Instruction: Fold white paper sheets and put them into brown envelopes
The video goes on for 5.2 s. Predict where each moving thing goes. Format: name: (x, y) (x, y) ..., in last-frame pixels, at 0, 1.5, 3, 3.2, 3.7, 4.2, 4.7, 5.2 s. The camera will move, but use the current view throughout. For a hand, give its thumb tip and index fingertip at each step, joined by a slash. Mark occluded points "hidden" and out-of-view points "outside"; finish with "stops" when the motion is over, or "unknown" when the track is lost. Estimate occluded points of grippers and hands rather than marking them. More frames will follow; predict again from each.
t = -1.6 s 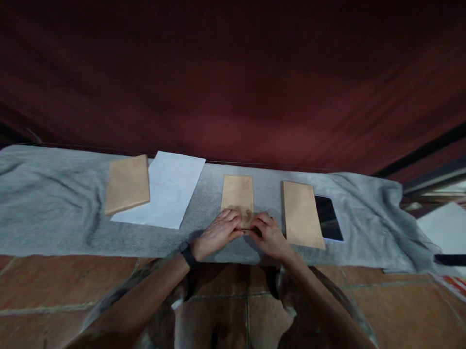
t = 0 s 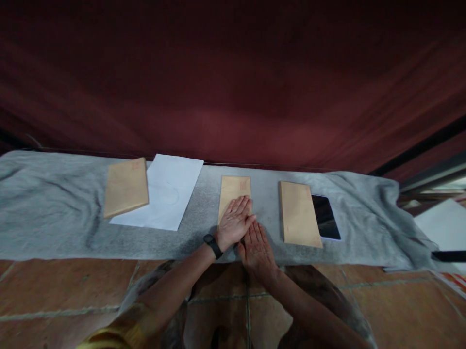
left hand: (253, 216)/(251, 201) (243, 205)/(247, 192) (239, 231)/(244, 214) (233, 229)/(238, 213) (230, 229)/(234, 212) (228, 229)/(231, 212) (239, 223)/(240, 207) (238, 227)/(240, 212)
right hand: (239, 243)/(244, 226) (245, 228)/(245, 212) (250, 231)/(249, 213) (255, 231)/(250, 213) (227, 236)/(234, 214) (243, 222)/(247, 205) (243, 214)/(246, 201) (242, 213)/(246, 199)

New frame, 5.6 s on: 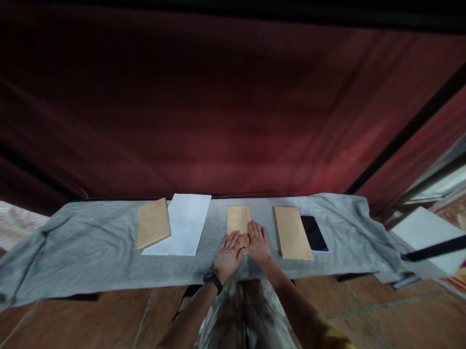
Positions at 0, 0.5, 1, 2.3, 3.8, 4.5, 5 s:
brown envelope: (240, 228) (240, 228) (241, 228) (240, 229) (241, 230) (246, 220) (243, 236)
left hand: (243, 249)/(244, 237) (242, 250)/(244, 238) (242, 249)/(243, 234) (249, 229)/(252, 219) (233, 260)/(233, 246) (249, 244)/(246, 232) (235, 257)/(237, 240)
right hand: (247, 236)/(249, 224) (238, 231)/(236, 222) (243, 222)/(244, 213) (244, 257)/(245, 241) (247, 268)/(250, 252) (254, 248)/(248, 249) (251, 260)/(242, 266)

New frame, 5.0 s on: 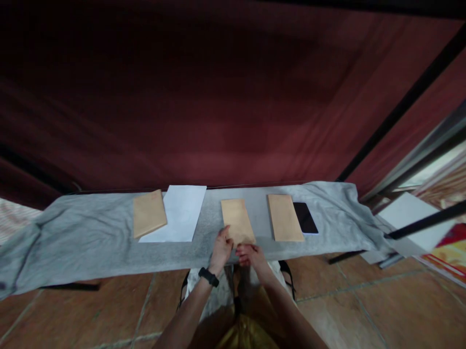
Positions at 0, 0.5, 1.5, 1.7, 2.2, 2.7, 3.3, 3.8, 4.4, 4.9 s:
brown envelope: (237, 222) (237, 221) (237, 223) (237, 223) (237, 222) (237, 223) (237, 221) (238, 224) (236, 221) (250, 211)
left hand: (230, 241)/(232, 226) (247, 228)/(244, 216) (245, 223)/(249, 214) (245, 230)/(249, 220) (246, 257)/(246, 239) (236, 271)/(236, 248) (236, 274)/(237, 249) (232, 271)/(236, 249) (227, 268)/(235, 246) (227, 263)/(236, 247)
right hand: (244, 242)/(237, 248) (243, 251)/(243, 238) (243, 251)/(243, 236) (244, 250)/(243, 237) (245, 252)/(244, 236) (251, 255)/(253, 239) (233, 234)/(232, 224) (233, 217)/(237, 207) (253, 239)/(252, 234) (268, 228)/(268, 230)

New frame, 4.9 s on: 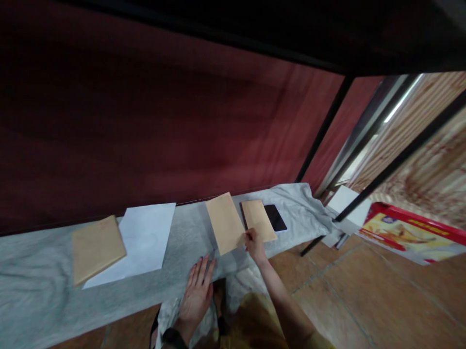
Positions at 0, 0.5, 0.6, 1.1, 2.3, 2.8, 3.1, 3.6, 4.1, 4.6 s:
brown envelope: (225, 222) (257, 216) (258, 219) stops
white paper sheet: (138, 241) (138, 241) (138, 241) (138, 241) (207, 239) (212, 236) (213, 236) (212, 236) (214, 238) (215, 240)
left hand: (206, 283)/(214, 261) (206, 283)/(214, 262) (206, 283)/(214, 262) (182, 259)/(172, 246) (229, 265)/(226, 257) (208, 260)/(204, 245) (210, 249)/(209, 235) (195, 247)/(188, 237) (201, 225)/(198, 217) (195, 249)/(191, 242)
right hand: (244, 234)/(244, 237) (272, 225)/(271, 229) (272, 227)/(271, 230) (260, 236)/(258, 231) (225, 245)/(224, 246) (220, 244)/(219, 233) (213, 243)/(212, 232) (227, 235)/(230, 224) (218, 216)/(219, 209) (225, 222)/(224, 213)

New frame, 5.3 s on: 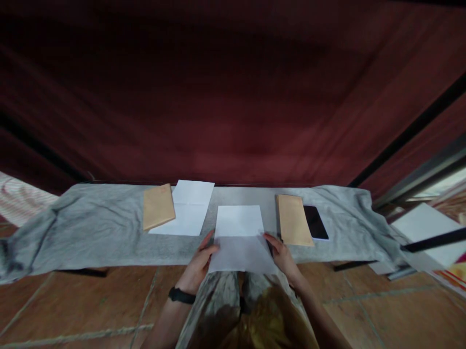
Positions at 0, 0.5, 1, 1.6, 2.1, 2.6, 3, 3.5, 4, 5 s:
white paper sheet: (240, 236) (239, 223) stops
left hand: (219, 250)/(213, 234) (217, 235)/(217, 233) (220, 232)/(219, 221) (235, 223)/(234, 212) (225, 225)/(218, 215) (225, 225)/(217, 215) (239, 227)/(233, 215) (243, 219)/(237, 210) (226, 225)/(220, 215) unknown
right hand: (274, 247)/(262, 236) (262, 233)/(261, 233) (259, 230)/(262, 220) (240, 221)/(241, 212) (252, 221)/(259, 212) (244, 235)/(250, 223) (252, 237)/(257, 224) (252, 238)/(257, 224) (239, 223)/(241, 213) (253, 221)/(258, 212)

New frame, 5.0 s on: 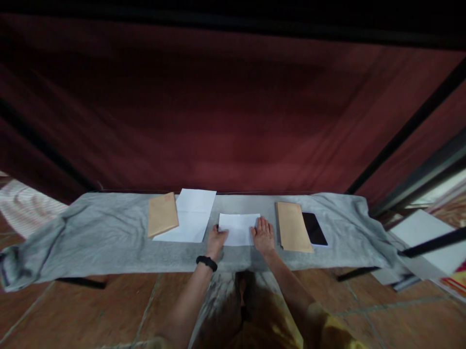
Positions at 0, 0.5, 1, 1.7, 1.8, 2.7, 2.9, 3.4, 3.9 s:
right hand: (254, 228)/(259, 219) (240, 236)/(239, 224) (258, 234)/(257, 231) (243, 242)/(242, 230) (240, 240)/(240, 230) (248, 234)/(253, 223) (237, 232)/(236, 224) (243, 230)/(245, 219) (244, 229)/(245, 219)

